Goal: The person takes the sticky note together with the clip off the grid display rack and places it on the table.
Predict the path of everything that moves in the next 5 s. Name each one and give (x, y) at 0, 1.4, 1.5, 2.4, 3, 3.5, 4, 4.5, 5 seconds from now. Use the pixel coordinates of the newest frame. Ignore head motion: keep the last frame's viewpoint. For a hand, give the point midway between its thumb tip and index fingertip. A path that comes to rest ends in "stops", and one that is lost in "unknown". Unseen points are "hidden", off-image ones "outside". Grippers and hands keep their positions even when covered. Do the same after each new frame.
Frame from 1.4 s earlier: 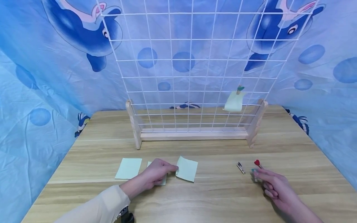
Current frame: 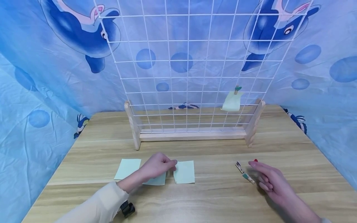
pale green sticky note: (231, 102) (231, 102) (231, 102) (231, 102) (232, 103) (232, 103) (232, 103) (228, 114) (222, 131)
wooden clip with green decoration: (237, 90) (237, 90) (237, 90) (237, 90) (237, 90) (237, 89) (238, 87) (241, 92) (242, 106)
left hand: (172, 168) (202, 132) (204, 129) (221, 107) (224, 106) (224, 106) (223, 108) (218, 118) (212, 136)
right hand: (250, 164) (251, 120) (251, 118) (241, 88) (236, 86) (236, 86) (239, 84) (242, 89) (242, 105)

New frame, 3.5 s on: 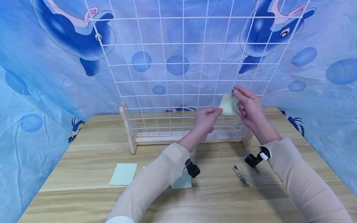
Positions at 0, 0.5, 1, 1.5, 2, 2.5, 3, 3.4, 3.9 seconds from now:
pale green sticky note: (229, 105) (229, 106) (225, 117) (219, 134) (212, 146) (211, 155) (211, 163) stops
wooden clip with green decoration: (233, 92) (235, 90) (238, 95) (238, 109) (241, 127) (249, 154) (255, 170) (258, 178) (257, 176)
left hand: (220, 109) (220, 111) (215, 121) (209, 139) (203, 152) (202, 162) (198, 169) stops
right hand: (232, 89) (235, 86) (238, 92) (239, 108) (242, 125) (248, 152) (253, 167) (258, 174) (260, 173)

